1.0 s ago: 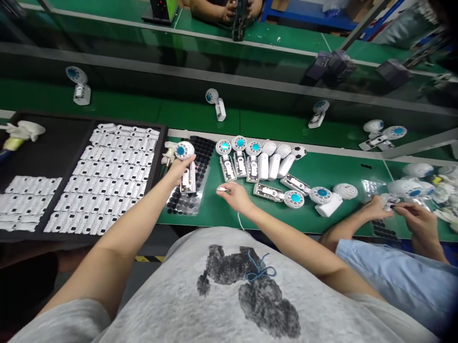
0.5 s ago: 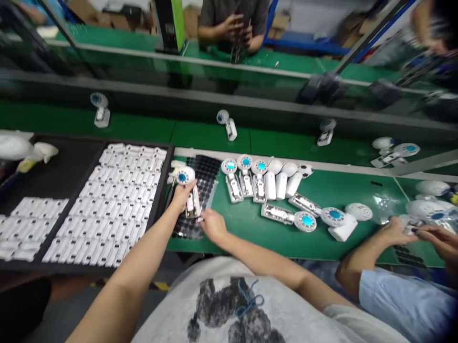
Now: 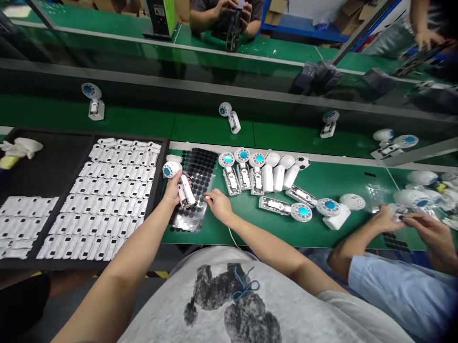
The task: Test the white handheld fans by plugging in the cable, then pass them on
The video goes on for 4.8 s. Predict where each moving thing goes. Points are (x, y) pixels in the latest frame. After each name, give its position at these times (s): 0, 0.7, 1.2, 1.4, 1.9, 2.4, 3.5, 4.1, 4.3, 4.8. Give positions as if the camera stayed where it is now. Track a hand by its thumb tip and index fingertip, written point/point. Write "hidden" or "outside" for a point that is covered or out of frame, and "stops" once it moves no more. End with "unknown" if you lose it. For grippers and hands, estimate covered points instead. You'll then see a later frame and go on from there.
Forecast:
white handheld fan: (180, 185) (182, 184) (247, 192) (304, 215) (330, 212) (337, 202) (332, 200) (336, 202) (339, 207) (344, 203)
white charging cable: (207, 198) (204, 196) (338, 194) (424, 221) (415, 223) (379, 217) (363, 210) (369, 219) (375, 228) (437, 294)
round black sticker: hidden hidden hidden (384, 229) (385, 226) (358, 218) (346, 214) (349, 218) (348, 222) (370, 218)
left hand: (183, 170)/(186, 177) (186, 173)/(187, 176) (266, 169)/(263, 175) (329, 177)/(324, 192) (346, 161)/(361, 177) (352, 159)/(362, 171) (345, 160)/(360, 171) (350, 162)/(363, 166) (349, 164)/(369, 176) (348, 152)/(379, 183)
right hand: (205, 199)/(203, 196) (201, 199)/(201, 197) (323, 193)/(317, 201) (383, 222)/(383, 225) (382, 220)/(385, 224) (360, 216)/(360, 223) (349, 209)/(347, 216) (356, 213)/(351, 215) (355, 216)/(347, 223) (392, 254)/(365, 218)

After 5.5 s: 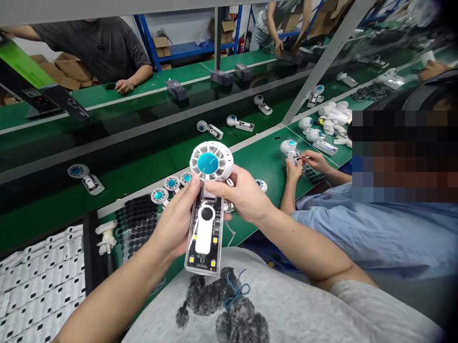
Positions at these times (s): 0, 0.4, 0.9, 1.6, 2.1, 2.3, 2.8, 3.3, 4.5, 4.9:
white handheld fan: (208, 207) (217, 191) (216, 206) (236, 176) (211, 171) (203, 178) (202, 182) (203, 182) (192, 184) (191, 185)
white charging cable: (230, 233) (232, 223) (237, 236) (244, 198) (257, 176) (246, 198) (226, 198) (211, 201) (219, 195) (213, 189)
round black sticker: (207, 213) (212, 201) (212, 217) (236, 175) (211, 177) (205, 185) (209, 196) hidden (199, 195) (199, 196)
left hand: (201, 176)/(220, 178) (216, 195)/(222, 192) (219, 214)/(223, 210) (240, 160)/(239, 160) (200, 159)/(223, 164) (185, 166)/(207, 164) (183, 180)/(206, 172) (188, 189)/(197, 173) (171, 178)/(189, 169) (171, 178)/(187, 169)
right hand: (205, 184)/(204, 176) (212, 177)/(218, 158) (210, 201)/(222, 168) (241, 162)/(248, 154) (236, 176)/(237, 175) (227, 191)/(220, 181) (206, 198)/(219, 184) (210, 204)/(206, 182) (202, 199)/(202, 192) (197, 200)/(201, 193)

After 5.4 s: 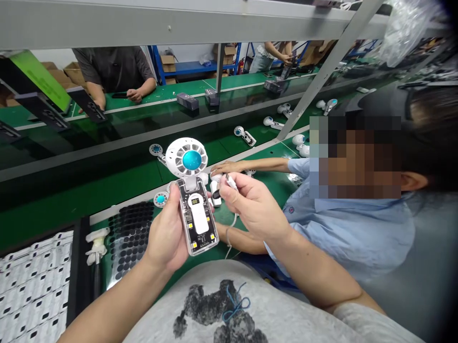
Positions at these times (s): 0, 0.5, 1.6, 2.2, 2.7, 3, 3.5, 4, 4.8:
white handheld fan: (192, 195) (195, 203) (194, 202) (193, 195) (188, 190) (201, 188) (187, 149) (196, 143) (196, 143)
white handheld fan: (158, 153) (158, 153) (158, 153) (158, 153) (158, 153) (158, 153) (158, 153) (227, 105) (180, 195)
white charging cable: (231, 181) (225, 187) (217, 203) (215, 206) (217, 226) (211, 226) (242, 184) (239, 177) (194, 205)
round black sticker: (217, 194) (209, 200) (198, 217) (196, 210) (190, 203) (202, 196) hidden hidden hidden
left hand: (177, 183)/(202, 185) (180, 188)/(204, 190) (174, 190)/(204, 184) (176, 190)/(195, 177) (170, 185)/(200, 185) (188, 183)/(211, 192) (188, 146)/(184, 149) (215, 140)/(209, 138) (189, 176)/(189, 188)
right hand: (217, 186)/(221, 196) (211, 195)/(210, 198) (200, 211)/(200, 214) (205, 206)/(205, 213) (202, 218)/(189, 203) (204, 215)/(197, 199) (240, 185)/(233, 183) (239, 176)/(235, 182) (194, 206)/(196, 211)

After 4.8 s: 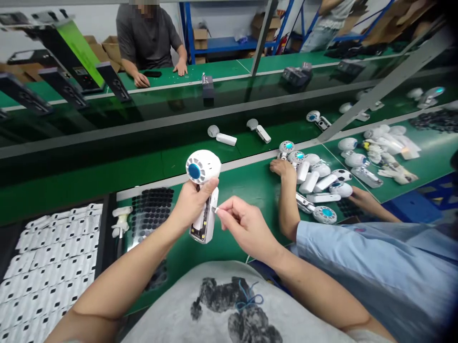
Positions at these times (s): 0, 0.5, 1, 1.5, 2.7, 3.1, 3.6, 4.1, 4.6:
white handheld fan: (204, 195) (192, 224) (86, 226) (134, 241) (153, 238) (181, 252) (178, 247) (178, 246) (175, 244)
white charging cable: (218, 211) (205, 235) (191, 218) (168, 232) (165, 245) (195, 264) (178, 263) (176, 253) (176, 246)
round black sticker: hidden hidden hidden hidden (151, 265) (181, 292) (170, 286) (172, 272) (169, 269)
left hand: (218, 177)/(214, 188) (189, 199)/(206, 202) (103, 208)/(103, 210) (137, 229)/(140, 231) (135, 222)/(159, 215) (161, 225)/(191, 222) (157, 225)/(183, 218) (160, 222)/(181, 219) (154, 219)/(180, 218)
right hand: (218, 211)/(220, 218) (205, 236)/(208, 244) (184, 219)/(192, 224) (166, 235)/(164, 234) (151, 255)/(158, 264) (184, 279)/(188, 304) (171, 277)/(183, 291) (171, 268)/(180, 278) (168, 257)/(177, 269)

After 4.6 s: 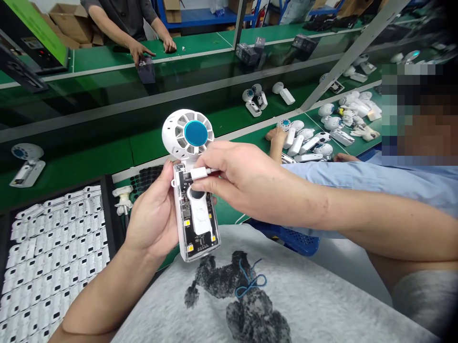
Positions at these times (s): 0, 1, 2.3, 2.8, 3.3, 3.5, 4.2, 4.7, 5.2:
white handheld fan: (192, 185) (195, 183) (177, 155) (178, 156) (170, 150) (170, 151) (177, 142) (215, 139) (215, 136)
white charging cable: (199, 172) (203, 170) (218, 180) (207, 181) (205, 187) (206, 186) (208, 166) (221, 158) (239, 140)
round black sticker: (196, 191) (197, 186) (192, 169) (193, 172) (191, 167) (192, 171) (198, 165) hidden hidden
left hand: (170, 163)/(195, 158) (180, 161)/(206, 156) (148, 149)/(166, 138) (151, 153)/(168, 141) (141, 150)/(163, 139) (140, 150)/(165, 141) (152, 143)/(169, 128) (206, 142)/(203, 126) (200, 122)/(211, 122)
right hand: (194, 182)/(203, 190) (199, 177)/(207, 183) (204, 176)/(190, 165) (200, 180)/(193, 172) (194, 173)/(190, 166) (191, 174)/(194, 170) (201, 172)/(198, 151) (228, 162)/(227, 146) (237, 142)/(230, 142)

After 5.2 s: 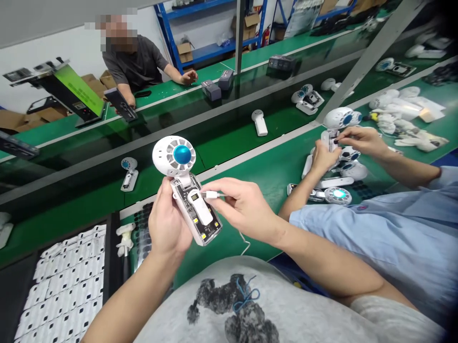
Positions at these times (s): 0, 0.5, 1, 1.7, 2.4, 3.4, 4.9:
white handheld fan: (187, 189) (177, 192) (195, 230) (192, 212) (191, 206) (196, 196) (191, 200)
white charging cable: (211, 194) (214, 174) (227, 174) (228, 182) (231, 168) (207, 189) (208, 207)
round black sticker: hidden hidden hidden (211, 195) (220, 183) (197, 204) (193, 210)
left hand: (169, 177)/(180, 176) (158, 170)/(188, 170) (207, 200)/(208, 198) (211, 196)/(206, 194) (171, 170)/(199, 182) (171, 166)/(204, 161) (163, 174)/(194, 167)
right hand: (209, 197)/(199, 198) (208, 180)/(205, 180) (216, 184)/(220, 179) (217, 194)/(220, 191) (222, 174)/(228, 185) (197, 197)/(205, 205) (204, 205)/(199, 214)

